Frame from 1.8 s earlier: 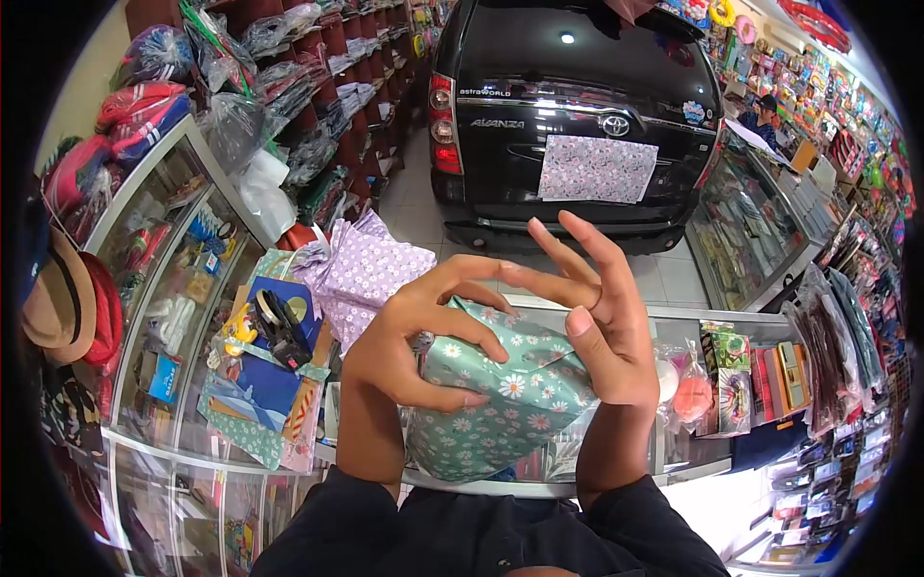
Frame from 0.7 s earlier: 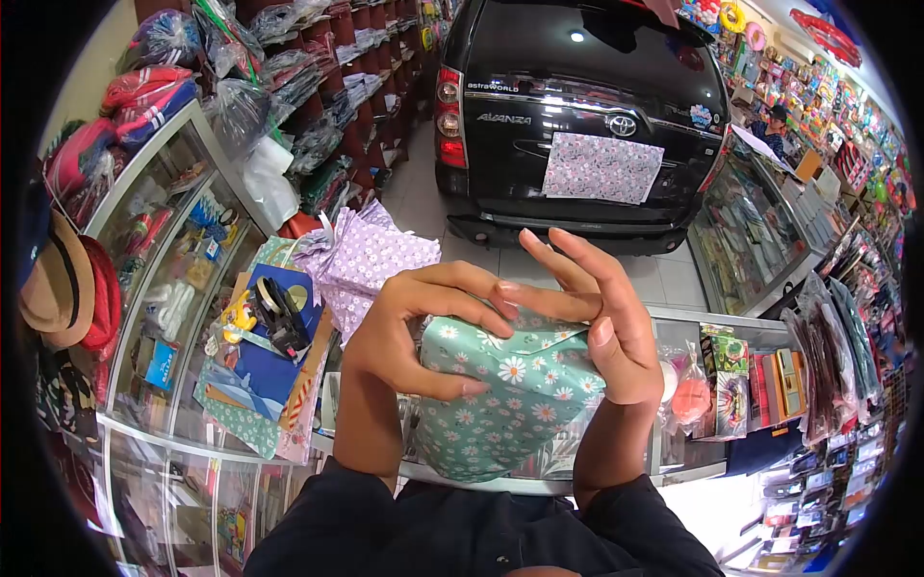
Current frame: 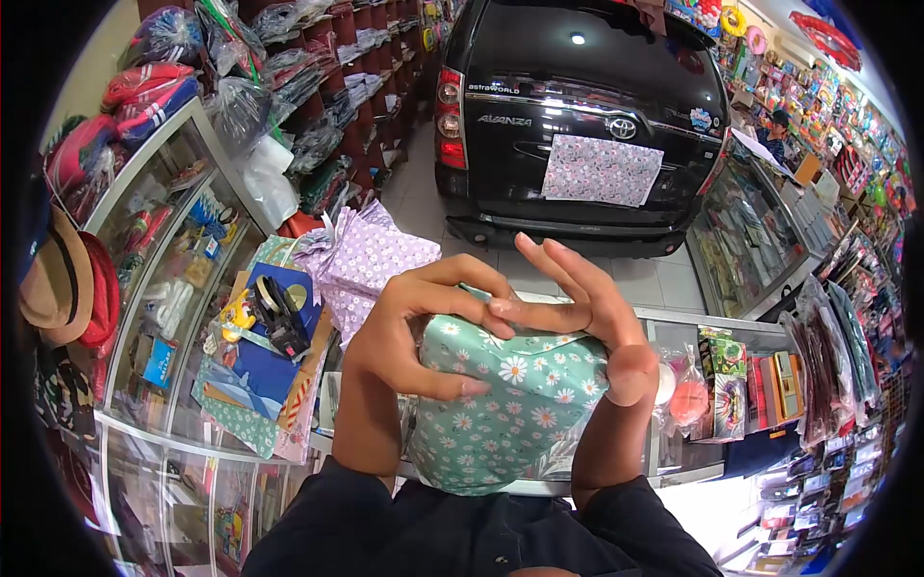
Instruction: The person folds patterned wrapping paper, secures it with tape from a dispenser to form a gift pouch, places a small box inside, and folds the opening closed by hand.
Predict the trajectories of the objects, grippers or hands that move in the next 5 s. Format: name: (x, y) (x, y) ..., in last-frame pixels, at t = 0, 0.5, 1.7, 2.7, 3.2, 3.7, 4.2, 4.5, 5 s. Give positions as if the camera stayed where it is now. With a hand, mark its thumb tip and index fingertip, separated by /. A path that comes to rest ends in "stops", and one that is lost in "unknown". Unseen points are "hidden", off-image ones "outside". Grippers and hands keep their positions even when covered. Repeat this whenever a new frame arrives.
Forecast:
green daisy-print wrapped package: (502, 392) (508, 392) (517, 372) (510, 381) (509, 379) (532, 348) (539, 358) stops
left hand: (467, 394)/(502, 337) (470, 393)/(504, 339) (494, 386)/(525, 343) (498, 376)/(524, 340) (495, 382)/(520, 344) (488, 390)/(524, 361) (502, 397)/(540, 374) (509, 397)/(546, 374) (505, 391)/(544, 366)
right hand: (663, 370)/(545, 240) (690, 370)/(563, 236) (556, 307)/(548, 298) (549, 367)/(547, 352) (543, 366)/(543, 346) (534, 382)/(545, 272) (544, 391)/(539, 273) (548, 387)/(527, 277) (547, 374)/(534, 267)

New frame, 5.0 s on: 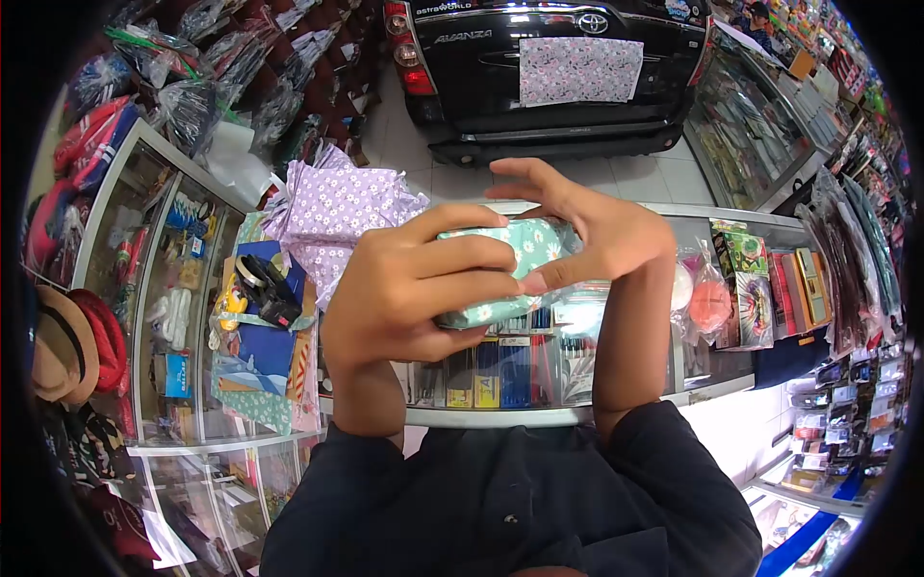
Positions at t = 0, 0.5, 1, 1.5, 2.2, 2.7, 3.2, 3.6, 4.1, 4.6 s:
green daisy-print wrapped package: (517, 268) (457, 260) (432, 250) (429, 261) (422, 258) (402, 261) (414, 243) (417, 262) (439, 258) (425, 328)
left hand: (482, 320)/(515, 285) (458, 299)/(471, 248) (449, 278)/(441, 204) (454, 291)/(445, 208) (454, 279)/(435, 195) (454, 278)/(422, 193) (458, 273)/(431, 198) (444, 283)/(403, 194) (443, 252)/(388, 137) (422, 306)/(346, 193)
right hand: (530, 293)/(496, 170) (517, 289)/(502, 236) (501, 264)/(483, 224) (503, 277)/(480, 223) (498, 272)/(473, 220) (493, 266)/(466, 216) (492, 266)/(477, 230) (512, 264)/(517, 110) (485, 254)/(528, 82) (482, 291)/(495, 114)

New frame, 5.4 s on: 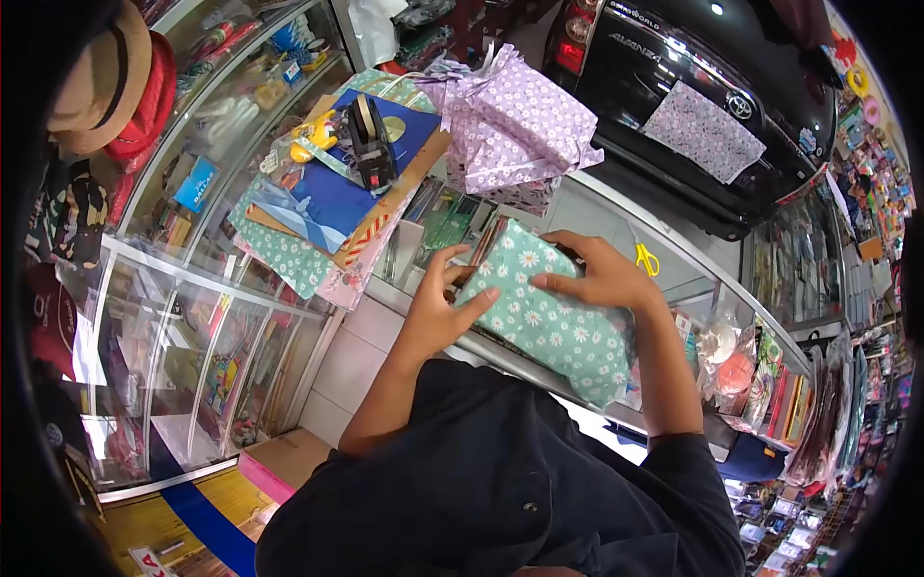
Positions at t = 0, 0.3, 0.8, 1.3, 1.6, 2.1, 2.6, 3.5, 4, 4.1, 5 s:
piece of clear tape: hidden hidden hidden hidden hidden hidden hidden (381, 152) (382, 158) (380, 163) (384, 175)
left hand: (496, 295)/(465, 247) (454, 266)/(435, 220) (367, 212)/(356, 168) (354, 203)/(341, 157) (357, 204)/(346, 154) (361, 207)/(352, 155) stops
right hand: (537, 285)/(540, 246) (532, 275)/(546, 230) (392, 209)/(403, 202) (376, 140)/(401, 142) (378, 143)/(391, 154) (379, 135)/(389, 146) (374, 137)/(379, 138) (372, 147)/(408, 140) (378, 153)/(410, 142) (375, 158)/(408, 148) (382, 169)/(410, 165)

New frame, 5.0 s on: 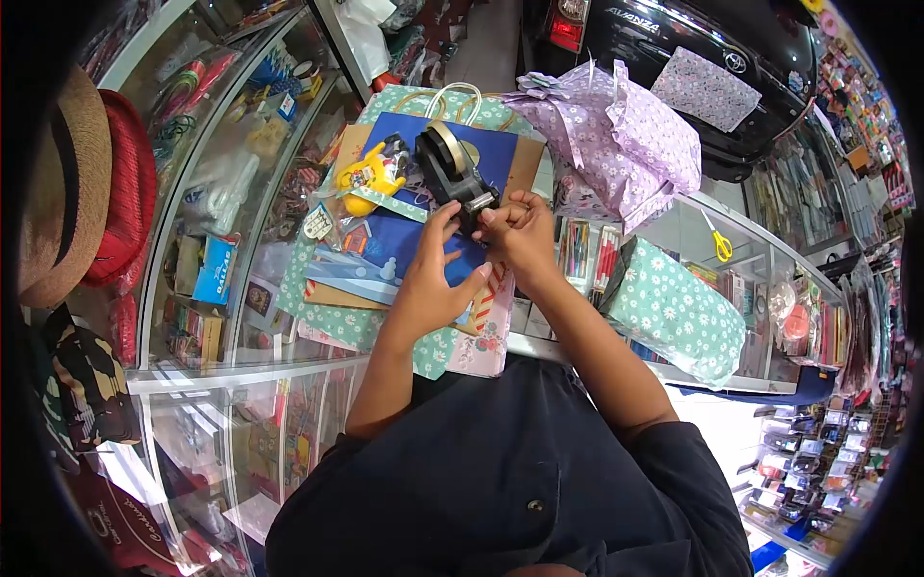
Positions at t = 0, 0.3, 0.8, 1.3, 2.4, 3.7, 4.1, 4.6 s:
green daisy-print wrapped package: (674, 310) (674, 310) (674, 310) (674, 310) (674, 310) (676, 322) (681, 326) (701, 325)
piece of clear tape: (482, 215) (481, 216) (482, 234) (517, 281) (692, 332) hidden hidden hidden
left hand: (482, 268)/(455, 203) (485, 269)/(453, 202) (459, 246)/(443, 206) (512, 282)/(510, 276) (689, 334)/(693, 324) (631, 320)/(595, 305) (647, 317)/(614, 293) (679, 309)/(645, 297)
right hand: (482, 210)/(506, 197) (482, 210)/(506, 195) (490, 233)/(516, 210) (517, 290)/(535, 258) (691, 342)/(692, 335) (700, 312)/(711, 255) (703, 320)/(714, 261) (718, 326)/(728, 267)

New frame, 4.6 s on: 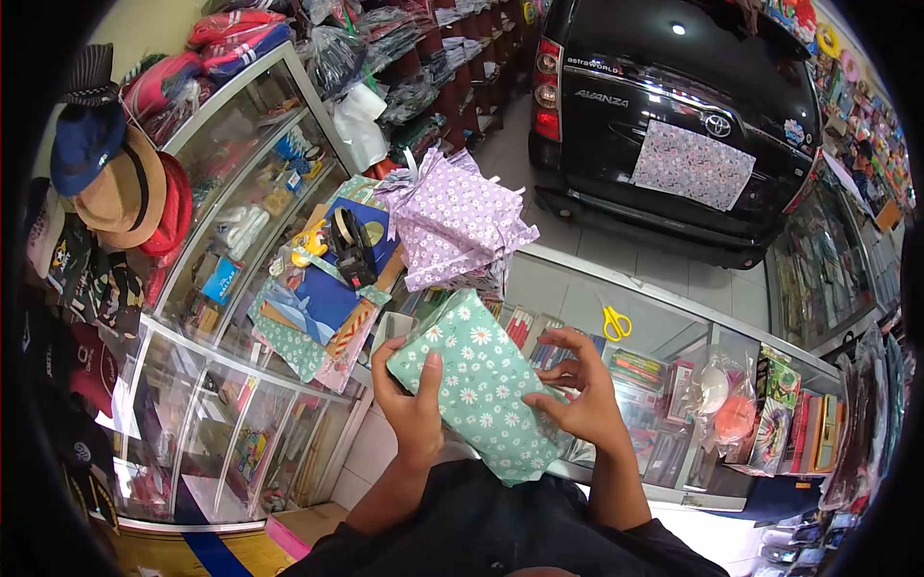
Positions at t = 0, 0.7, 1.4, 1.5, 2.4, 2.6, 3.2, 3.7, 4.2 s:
green daisy-print wrapped package: (484, 387) (489, 365) (577, 301) (579, 286) (600, 255) (597, 253) (602, 249) (589, 245) (605, 265)
left hand: (433, 356)/(405, 340) (473, 366)/(427, 305) (561, 325)/(531, 229) (567, 310)/(540, 210) (589, 300)/(584, 232) (592, 284)/(569, 197) (599, 273)/(524, 123) (584, 299)/(513, 148) (607, 333)/(551, 209)
right hand: (525, 397)/(550, 334) (590, 353)/(595, 329) (583, 320)/(726, 185) (591, 288)/(737, 182) (601, 272)/(729, 173) (598, 267)/(731, 175) (615, 264)/(751, 186) (724, 292)/(705, 284) (652, 320)/(634, 326)

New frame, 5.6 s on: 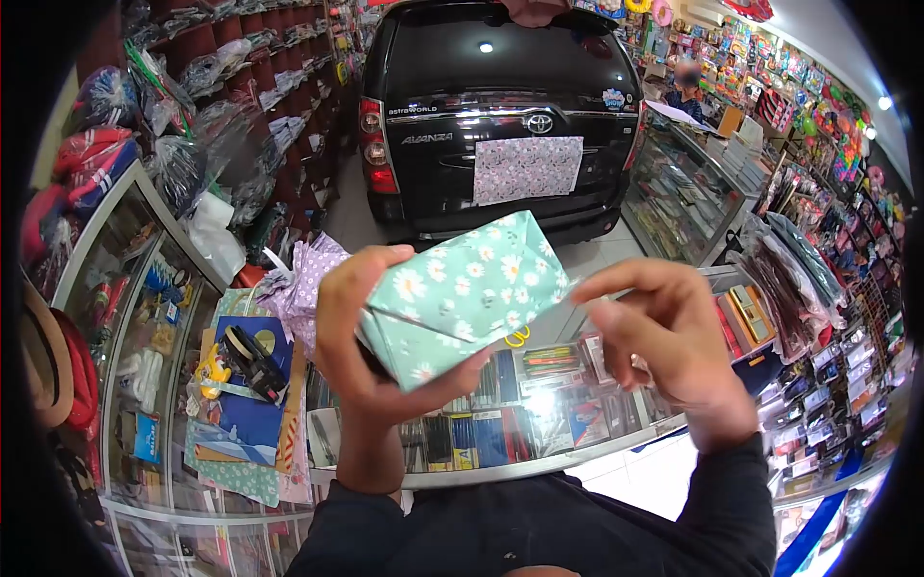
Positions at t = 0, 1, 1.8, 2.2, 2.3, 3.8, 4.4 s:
green daisy-print wrapped package: (462, 299) (432, 422) (424, 417) stops
piece of clear tape: (569, 291) hidden (510, 429) (513, 436) (516, 433) (504, 420) (501, 423)
left hand: (486, 350)/(380, 261) (499, 462)/(486, 380) (511, 432)/(507, 423) (511, 434)/(508, 432) (513, 434)/(509, 432) (473, 426)/(501, 417) (472, 429)/(493, 417)
right hand: (586, 317)/(569, 302) (507, 417)/(532, 381) (514, 434)/(506, 432) (517, 439)/(508, 437) (519, 438)/(511, 436) (507, 417)/(504, 426) (503, 422)/(515, 416)

